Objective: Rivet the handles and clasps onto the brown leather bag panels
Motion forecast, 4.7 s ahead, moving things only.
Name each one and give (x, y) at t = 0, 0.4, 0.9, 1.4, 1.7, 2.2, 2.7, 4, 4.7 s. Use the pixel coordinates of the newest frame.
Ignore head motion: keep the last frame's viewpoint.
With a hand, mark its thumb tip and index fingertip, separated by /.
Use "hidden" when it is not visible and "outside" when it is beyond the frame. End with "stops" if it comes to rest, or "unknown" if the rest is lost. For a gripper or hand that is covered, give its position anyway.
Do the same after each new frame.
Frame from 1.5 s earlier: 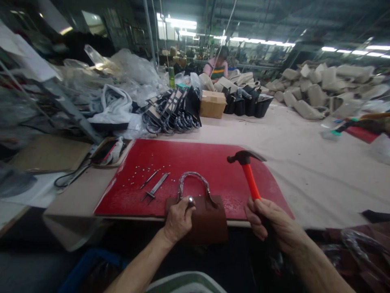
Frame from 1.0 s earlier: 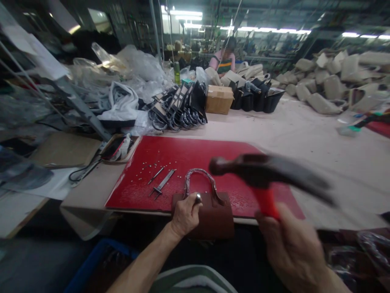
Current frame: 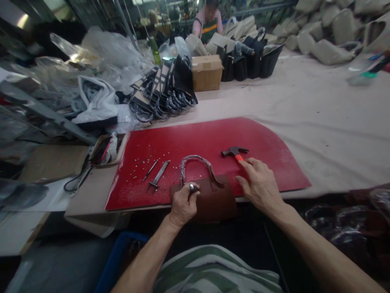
claw hammer with red and black handle: (242, 163) (247, 172) stops
flat dark steel chisel punch: (192, 189) (192, 190) (186, 193) (191, 194) (192, 192) (177, 203) (191, 194) (198, 186) (200, 186)
left hand: (195, 191)/(198, 187) (194, 192)/(198, 186) (192, 195)/(193, 192) (194, 197)/(197, 194) (195, 195)/(197, 192) (181, 206)/(180, 200) (194, 196)/(195, 190) (199, 189)/(202, 186) (201, 189)/(204, 186)
right hand: (239, 175)/(239, 164) (208, 203)/(206, 177) (206, 199)/(205, 179) (206, 200)/(204, 179) (205, 199)/(204, 179) (205, 198)/(205, 179) (206, 201)/(205, 179) (206, 200)/(205, 179) (252, 186)/(255, 184)

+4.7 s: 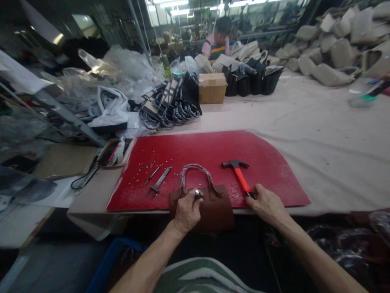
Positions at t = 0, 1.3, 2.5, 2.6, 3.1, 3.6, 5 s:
claw hammer with red and black handle: (244, 184) (241, 185) (240, 183) (240, 183) (240, 183) (240, 183) (235, 176)
flat dark steel chisel punch: (198, 194) (200, 195) (137, 171) (142, 173) (141, 174) stops
thin round metal punch: (153, 174) (153, 174) (153, 174) (153, 174) (155, 169) (163, 176) (195, 194)
left hand: (199, 197)/(202, 194) (199, 198)/(202, 194) (135, 178)/(135, 174) (136, 177)/(137, 174) (156, 173)/(155, 174) (165, 172)/(161, 172) (195, 195)/(199, 194)
right hand: (250, 198)/(253, 197) (245, 191)/(252, 205) (203, 207)/(202, 187) (203, 205)/(202, 187) (201, 205)/(203, 186) (200, 209)/(202, 187) (231, 189)/(231, 181)

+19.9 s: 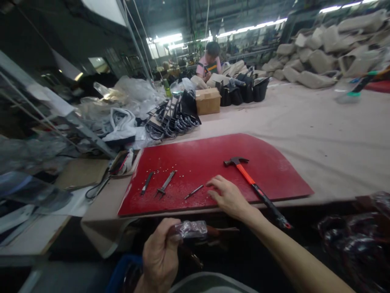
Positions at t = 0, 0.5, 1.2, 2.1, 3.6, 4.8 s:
brown leather bag panel with handle and metal clasp: (198, 248) (201, 208) (202, 206) (204, 202) (196, 205) (203, 203)
thin round metal punch: (194, 192) (202, 171) (215, 172) (219, 172) (216, 157) (216, 157)
left hand: (177, 229)/(178, 222) (177, 181)/(181, 180) (198, 164)/(198, 169) (197, 185)/(199, 187) (188, 209)/(184, 190) (190, 213)/(190, 187)
right hand: (211, 192)/(208, 191) (206, 173)/(205, 172) (211, 188)/(208, 179) (216, 185)/(218, 167) (201, 216)/(199, 185) (195, 208)/(194, 188)

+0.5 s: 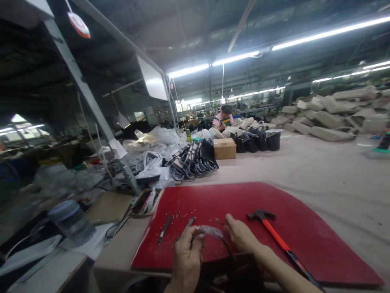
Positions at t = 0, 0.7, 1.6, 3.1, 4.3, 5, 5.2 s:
brown leather bag panel with handle and metal clasp: (225, 273) (223, 273) (226, 267) (217, 270) (224, 269) (228, 267) (229, 265)
thin round metal punch: (222, 222) (237, 226) (241, 227) (235, 208) stops
left hand: (200, 231)/(202, 231) (216, 213)/(216, 219) (217, 240)/(219, 243) (207, 274)/(203, 244) (208, 282)/(209, 242) (185, 237)/(179, 236) (182, 237)/(181, 237)
right hand: (226, 226)/(225, 225) (233, 248)/(229, 234) (238, 243)/(239, 220) (223, 290)/(218, 240) (215, 275)/(213, 244) (214, 276)/(213, 244) (212, 276)/(214, 245)

